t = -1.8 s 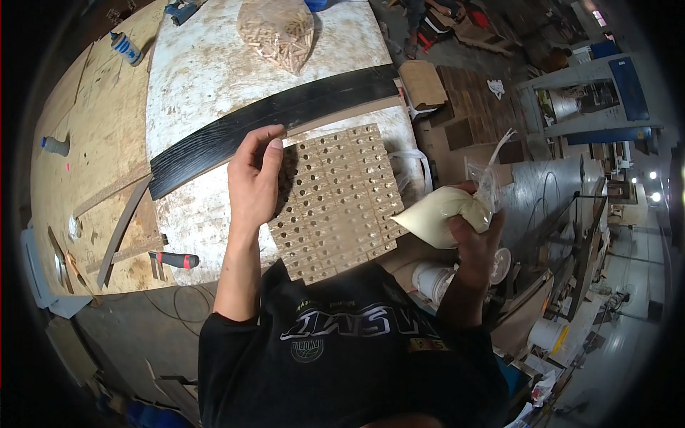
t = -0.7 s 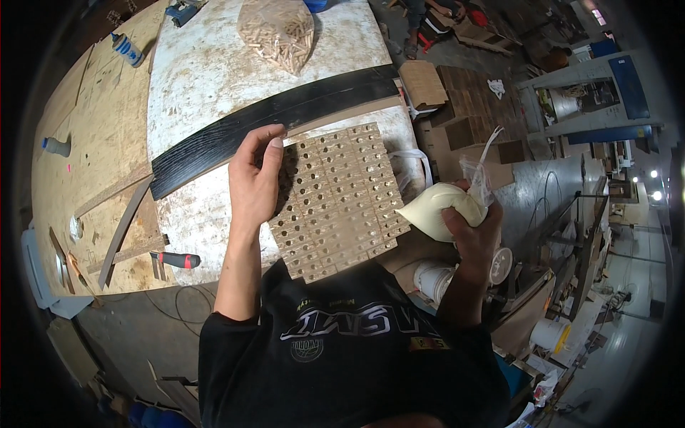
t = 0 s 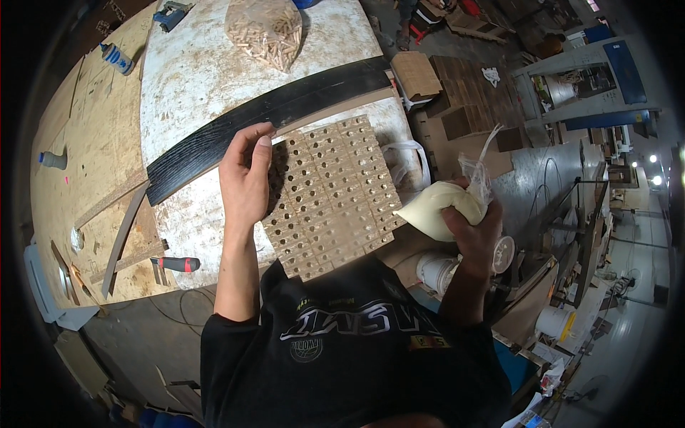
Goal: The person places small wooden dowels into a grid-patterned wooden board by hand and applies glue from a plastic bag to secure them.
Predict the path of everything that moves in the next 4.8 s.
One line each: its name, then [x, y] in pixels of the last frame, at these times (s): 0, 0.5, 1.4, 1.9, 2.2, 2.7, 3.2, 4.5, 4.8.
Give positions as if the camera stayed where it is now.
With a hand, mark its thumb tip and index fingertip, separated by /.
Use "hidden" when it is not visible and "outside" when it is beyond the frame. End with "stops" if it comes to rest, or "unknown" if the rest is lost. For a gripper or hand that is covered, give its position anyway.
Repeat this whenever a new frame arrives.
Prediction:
plastic bag of white glue: [441, 211] [444, 216] [440, 224] [432, 224] [446, 221] [441, 221] [497, 221] [192, 216] [185, 206]
right hand: [446, 213]/[451, 183] [449, 219]/[454, 185] [441, 227]/[447, 195] [430, 228]/[436, 197] [450, 228]/[457, 193] [443, 224]/[450, 194] [530, 221]/[518, 171] [211, 216]/[204, 199] [204, 207]/[201, 187]

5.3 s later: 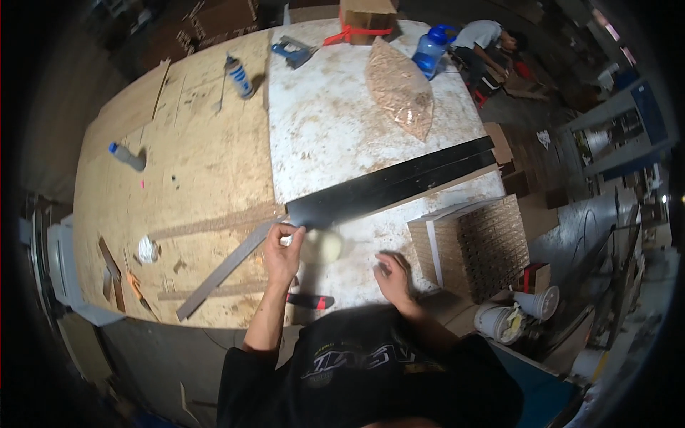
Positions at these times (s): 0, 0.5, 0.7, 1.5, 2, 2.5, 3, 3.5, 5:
clear bag of wooden dowels: [400, 88] [401, 85] [397, 87] [337, 116] [334, 119] [334, 127] [328, 155] [332, 154] [340, 165]
left hand: [301, 228]/[297, 232] [406, 108]/[400, 91] [413, 97]/[406, 96] [362, 139]/[358, 128] [335, 172]/[338, 169] [331, 177]/[333, 174] [359, 193]/[362, 182] [343, 189]/[344, 183] [368, 257]/[368, 242]
right hand: [376, 266]/[378, 253] [370, 273]/[373, 261] [370, 270]/[374, 257] [377, 259]/[381, 252] [325, 145]/[327, 145] [349, 133]/[351, 115] [313, 159]/[312, 160] [321, 155]/[321, 150] [388, 231]/[386, 237]

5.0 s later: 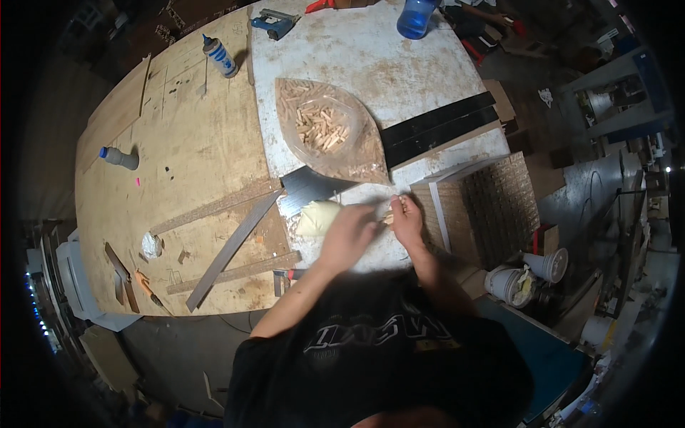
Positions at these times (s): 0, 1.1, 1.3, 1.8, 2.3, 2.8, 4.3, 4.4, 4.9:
handful of wooden dowels: [390, 217] [506, 198] [492, 197] [501, 205] stops
small wooden dowel: hidden hidden hidden hidden [469, 182] [457, 173] hidden hidden hidden
left hand: [370, 225]/[369, 210] [400, 218]/[398, 206] [477, 216]/[481, 199] [485, 207]/[485, 190] [466, 182]/[458, 178] [450, 174]/[444, 173] [483, 197]/[487, 186] stops
right hand: [390, 196]/[389, 203] [498, 189]/[496, 191] [485, 192]/[489, 184] [513, 184]/[506, 169] [502, 166]/[498, 161] [476, 162]/[471, 154] [504, 172]/[502, 165] [508, 175]/[506, 167] [505, 187]/[504, 180]

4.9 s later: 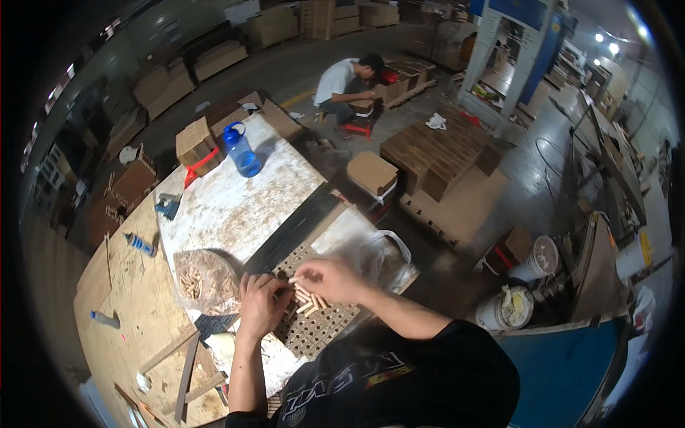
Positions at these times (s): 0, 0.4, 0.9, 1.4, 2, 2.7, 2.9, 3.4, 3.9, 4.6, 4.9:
small wooden dowel: hidden hidden [340, 298] [340, 298] [340, 298] [340, 298] [340, 298] [340, 298] [340, 296] [305, 259] [283, 265]
small wooden dowel: [294, 279] [298, 280] [289, 258] [273, 275] hidden hidden hidden hidden hidden hidden hidden
left hand: [288, 294]/[287, 286] [292, 297]/[287, 289] [248, 288]/[246, 283] [257, 285]/[254, 282] [268, 282]/[263, 278] [274, 266]/[275, 279] [273, 266]/[273, 275] [241, 300]/[250, 294] [271, 323]/[274, 320] [254, 320]/[252, 315] [257, 328]/[256, 322]
right hand: [300, 281]/[300, 274] [297, 282]/[295, 275] [293, 254]/[290, 248] [274, 270]/[271, 264] [279, 270]/[274, 267] [302, 274]/[296, 270] [289, 254]/[287, 250] [285, 264]/[282, 261] [341, 289]/[337, 278] [314, 257]/[317, 254] [292, 256]/[289, 251]

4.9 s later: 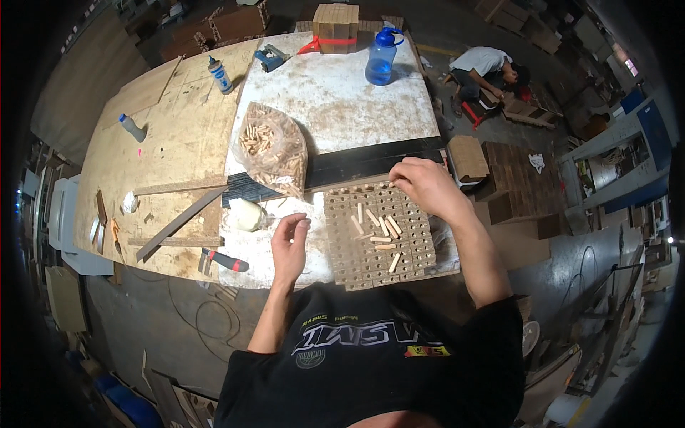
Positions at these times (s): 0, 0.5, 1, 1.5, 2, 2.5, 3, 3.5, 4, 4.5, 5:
small wooden dowel: [394, 262] [394, 262] [394, 262] [394, 262] [386, 241] [417, 210] [410, 182] hidden hidden hidden hidden
small wooden dowel: hidden hidden hidden hidden hidden hidden [297, 201] [365, 197] [412, 181] [414, 184] hidden
left hand: [303, 221]/[305, 215] [306, 223]/[308, 217] [300, 227]/[296, 228] [298, 230]/[298, 227] [304, 235]/[303, 229] [294, 211]/[290, 209] [293, 202]/[292, 197] [358, 205]/[354, 198] [351, 210]/[350, 201] [350, 208]/[351, 201] [343, 206]/[344, 200]
right hand: [399, 181]/[399, 175] [410, 202]/[409, 190] [394, 254]/[393, 244] [393, 240]/[394, 231] [383, 245]/[383, 235] [419, 216]/[422, 207] [415, 182]/[416, 177] [398, 196]/[398, 182] [420, 179]/[422, 174] [420, 181]/[423, 175] [412, 179]/[413, 169]

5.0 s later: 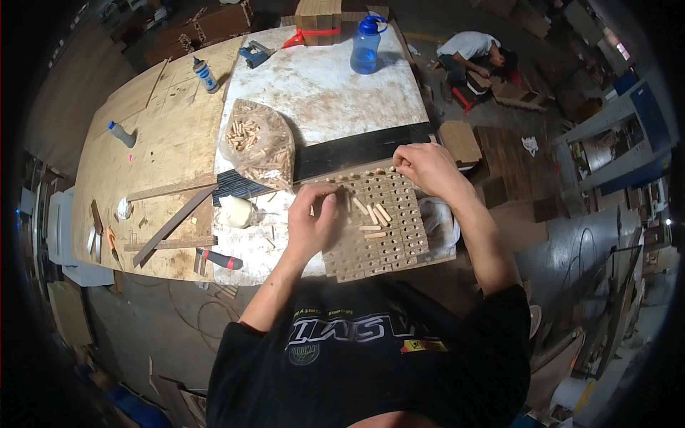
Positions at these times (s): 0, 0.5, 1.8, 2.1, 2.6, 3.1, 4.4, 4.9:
left hand: [331, 197]/[331, 190] [284, 227]/[277, 222] [275, 191]/[270, 192] [303, 189]/[303, 186] [324, 190]/[316, 186] [324, 181]/[313, 165] [342, 169]/[335, 165] [335, 164]/[336, 164]
right hand: [400, 166]/[401, 156] [390, 209]/[385, 197] [337, 186]/[335, 179] [341, 192]/[340, 184] [366, 221]/[365, 207] [373, 241]/[369, 230] [361, 169]/[358, 163] [351, 171]/[347, 166]

